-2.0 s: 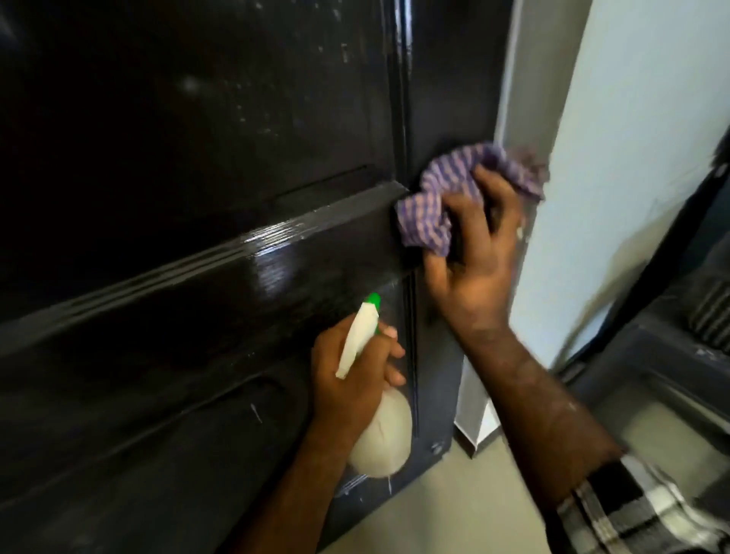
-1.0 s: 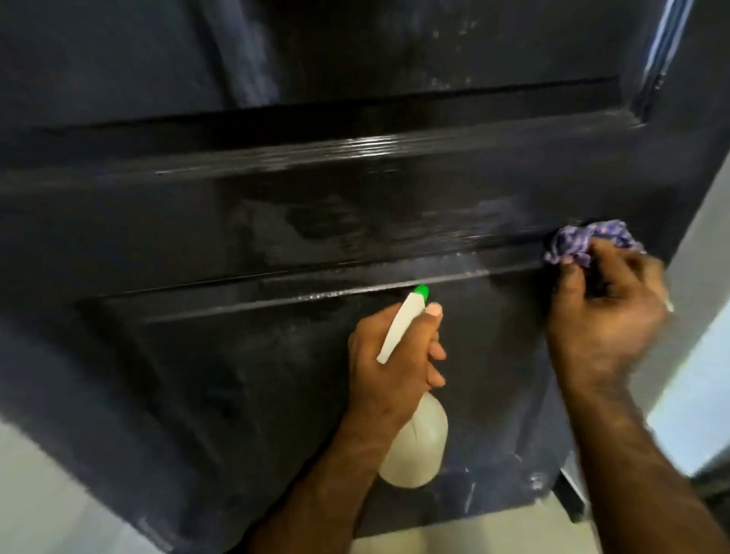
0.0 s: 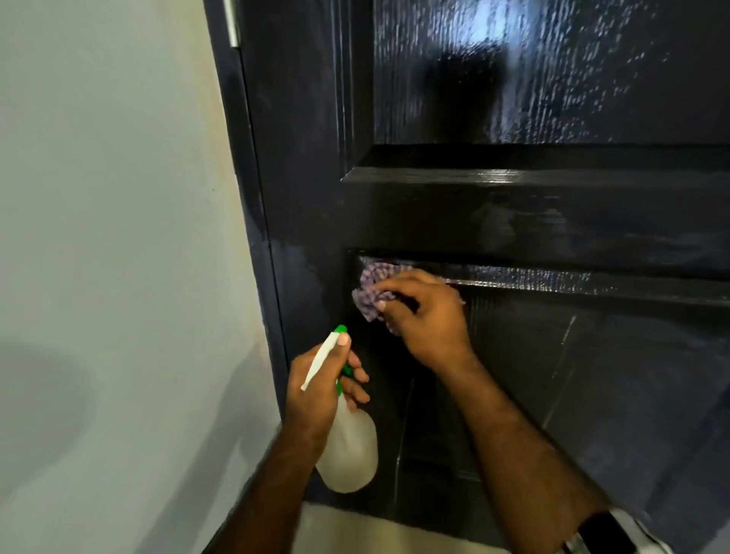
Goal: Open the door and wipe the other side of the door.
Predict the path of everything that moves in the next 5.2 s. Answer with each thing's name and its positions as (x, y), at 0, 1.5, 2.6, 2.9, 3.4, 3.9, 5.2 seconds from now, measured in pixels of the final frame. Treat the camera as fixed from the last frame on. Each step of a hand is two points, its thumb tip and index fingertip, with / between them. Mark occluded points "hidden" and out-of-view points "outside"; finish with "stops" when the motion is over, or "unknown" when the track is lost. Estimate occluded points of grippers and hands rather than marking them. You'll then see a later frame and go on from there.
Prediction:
white spray bottle with green nozzle: (342, 420) (350, 538) (285, 412) (289, 414) (288, 423) (301, 373) (351, 406)
purple checked cloth: (386, 289) (393, 475) (316, 306) (290, 252) (359, 324) (387, 276) (462, 334)
left hand: (344, 336)/(359, 365) (390, 533)/(377, 522) (291, 359)/(295, 364) (294, 360)/(293, 348) (304, 375)/(289, 343) (330, 330)/(322, 299) (364, 363)/(375, 344)
right hand: (383, 305)/(377, 288) (402, 437)/(394, 424) (320, 344)/(298, 338) (292, 303)/(269, 287) (356, 365)/(334, 347) (379, 303)/(360, 278) (458, 369)/(434, 339)

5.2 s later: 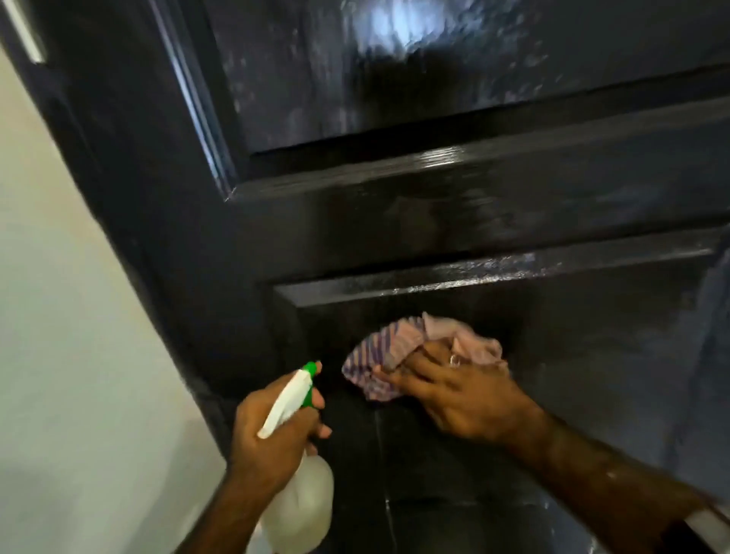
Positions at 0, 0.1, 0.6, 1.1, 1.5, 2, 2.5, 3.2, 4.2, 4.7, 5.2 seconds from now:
white spray bottle with green nozzle: (299, 471) (289, 489) (296, 553) outside outside outside (390, 512) outside (487, 503) (513, 468) (577, 457)
purple checked cloth: (416, 348) (392, 310) (367, 342) (384, 413) (398, 492) (399, 482) (464, 347) (527, 481) (639, 290) (679, 298) (671, 386)
left hand: (309, 410)/(318, 384) (294, 415)/(307, 418) (303, 482)/(297, 475) (328, 531)/(326, 535) (328, 532)/(326, 527) (356, 529)/(350, 529) (412, 456)/(410, 459) (464, 540)/(460, 531) (513, 464)/(509, 467) (536, 418)/(541, 420) (610, 403)/(610, 410)
right hand: (420, 391)/(386, 362) (389, 353)/(356, 315) (372, 377)/(337, 356) (400, 442)/(379, 430) (384, 536)/(377, 500) (402, 512)/(377, 495) (447, 401)/(429, 377) (530, 500)/(497, 478) (599, 326)/(612, 289) (624, 309)/(660, 289) (615, 399)/(637, 380)

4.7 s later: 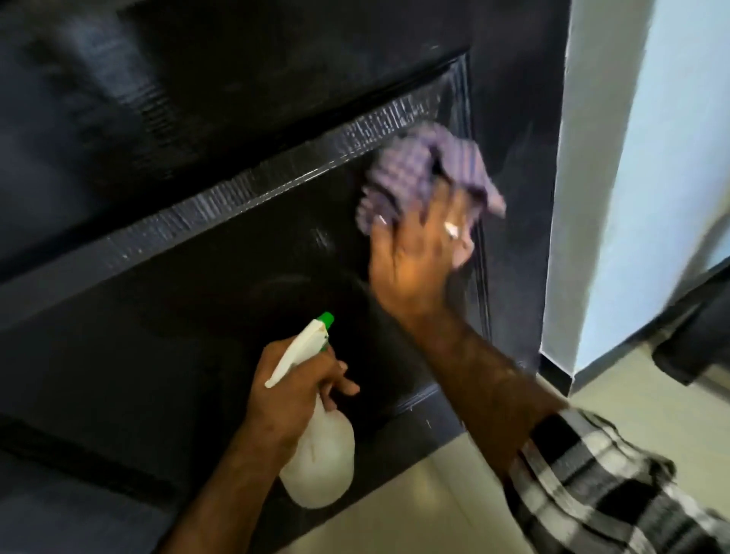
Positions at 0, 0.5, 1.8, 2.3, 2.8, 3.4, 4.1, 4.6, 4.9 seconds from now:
white spray bottle with green nozzle: (316, 428) (368, 390) (423, 288) (428, 353) (430, 469) (409, 514) outside outside outside
purple checked cloth: (428, 180) (461, 267) (528, 93) (517, 291) (502, 361) (454, 432) (374, 487) (323, 538) outside
left hand: (336, 360)/(336, 363) (393, 316)/(391, 325) (461, 209)/(463, 209) (453, 296)/(448, 298) (455, 438)/(439, 438) (423, 486)/(415, 482) (340, 542)/(329, 550) outside outside
right hand: (384, 210)/(412, 176) (419, 300)/(436, 273) (532, 132)/(537, 97) (477, 298)/(506, 293) (487, 373)/(480, 360) (463, 441)/(461, 421) (375, 492)/(378, 475) (314, 550)/(335, 527) outside/(312, 544)

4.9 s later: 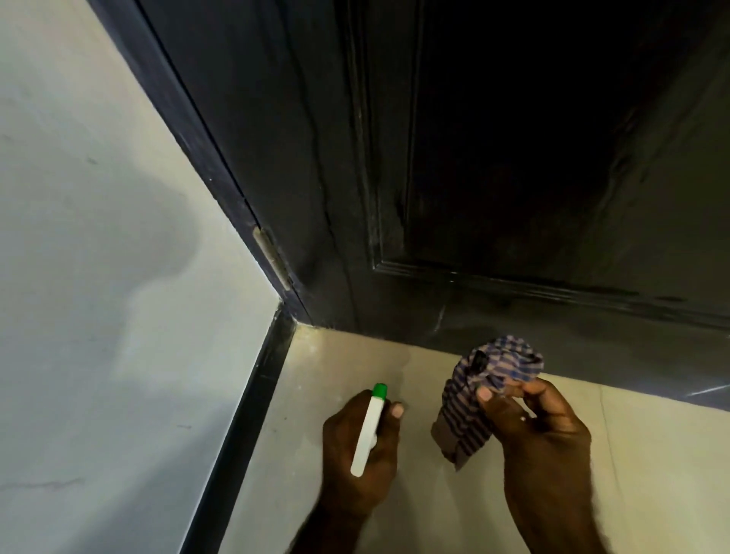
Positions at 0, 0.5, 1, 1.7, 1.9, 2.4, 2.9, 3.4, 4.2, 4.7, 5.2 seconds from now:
white spray bottle with green nozzle: (368, 436) (336, 391) (341, 390) (346, 392) (342, 387) (356, 385) (381, 392) (450, 398) (532, 407) (557, 405) (565, 410)
purple checked cloth: (481, 386) (362, 271) (284, 203) (367, 337) (381, 282) (487, 305) (549, 327) (637, 355) (521, 345) outside (699, 367)
left hand: (398, 410)/(392, 401) (351, 366)/(348, 373) (355, 372)/(344, 365) (354, 372)/(339, 356) (352, 370)/(349, 370) (371, 371)/(366, 368) (399, 373)/(396, 373) (468, 382)/(467, 379) (557, 398)/(549, 399) (585, 395)/(578, 399) (587, 401)/(596, 400)
right hand: (472, 393)/(488, 376) (393, 312)/(359, 284) (329, 255)/(292, 208) (384, 362)/(383, 341) (409, 313)/(386, 286) (521, 336)/(491, 310) (580, 351)/(543, 323) (677, 379)/(631, 347) (566, 367)/(541, 350) outside outside

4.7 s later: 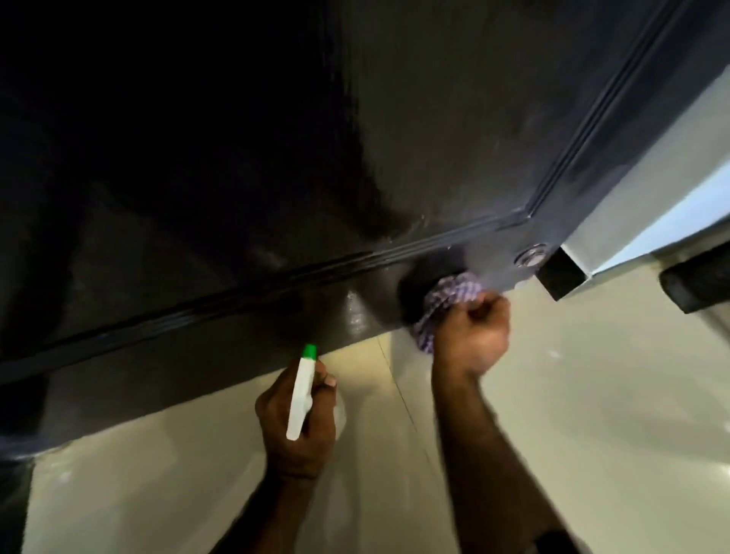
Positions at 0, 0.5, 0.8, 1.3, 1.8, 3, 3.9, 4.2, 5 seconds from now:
white spray bottle with green nozzle: (305, 400) (307, 403) (320, 390) (341, 371) (387, 360) (447, 317) (458, 317) (455, 323) (494, 274)
purple checked cloth: (445, 302) (394, 302) (388, 341) (438, 308) (452, 292) (498, 282) (527, 282) (525, 275) (588, 202)
right hand: (475, 302)/(475, 300) (426, 287)/(433, 275) (414, 322)/(411, 317) (458, 295)/(453, 295) (480, 279)/(482, 285) (515, 274)/(512, 272) (546, 266)/(556, 251) (525, 281)/(529, 267) (642, 157)/(649, 165)

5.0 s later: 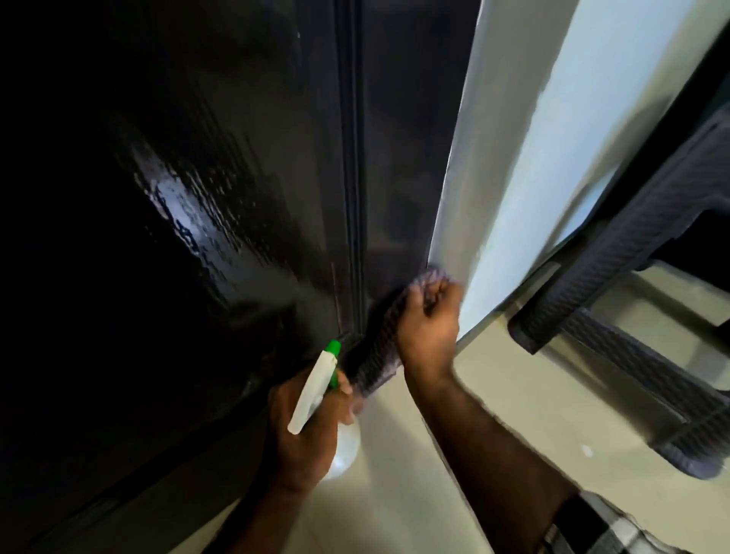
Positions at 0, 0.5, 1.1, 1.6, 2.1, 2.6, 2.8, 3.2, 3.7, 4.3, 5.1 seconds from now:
white spray bottle with green nozzle: (324, 414) (280, 410) (146, 544) outside outside outside (149, 531) (215, 491) (287, 469) (324, 445) outside
purple checked cloth: (396, 320) (408, 246) (318, 338) (240, 294) (233, 424) (249, 404) (326, 369) (376, 308) (361, 313) (434, 333) (301, 391)
left hand: (344, 390)/(345, 398) (310, 368)/(307, 385) (162, 505)/(176, 476) (166, 499)/(164, 504) (115, 526)/(116, 529) (132, 506)/(132, 510) (179, 461)/(185, 471) (249, 426)/(247, 431) (324, 405)/(304, 421) (355, 386)/(331, 391) (189, 497)/(188, 516)
right hand: (419, 282)/(427, 284) (420, 230)/(429, 232) (340, 317)/(346, 292) (231, 325)/(258, 300) (244, 409)/(261, 400) (266, 401)/(275, 392) (347, 339)/(360, 322) (352, 332)/(351, 311) (375, 320)/(375, 294) (451, 334)/(460, 306) (314, 374)/(329, 352)

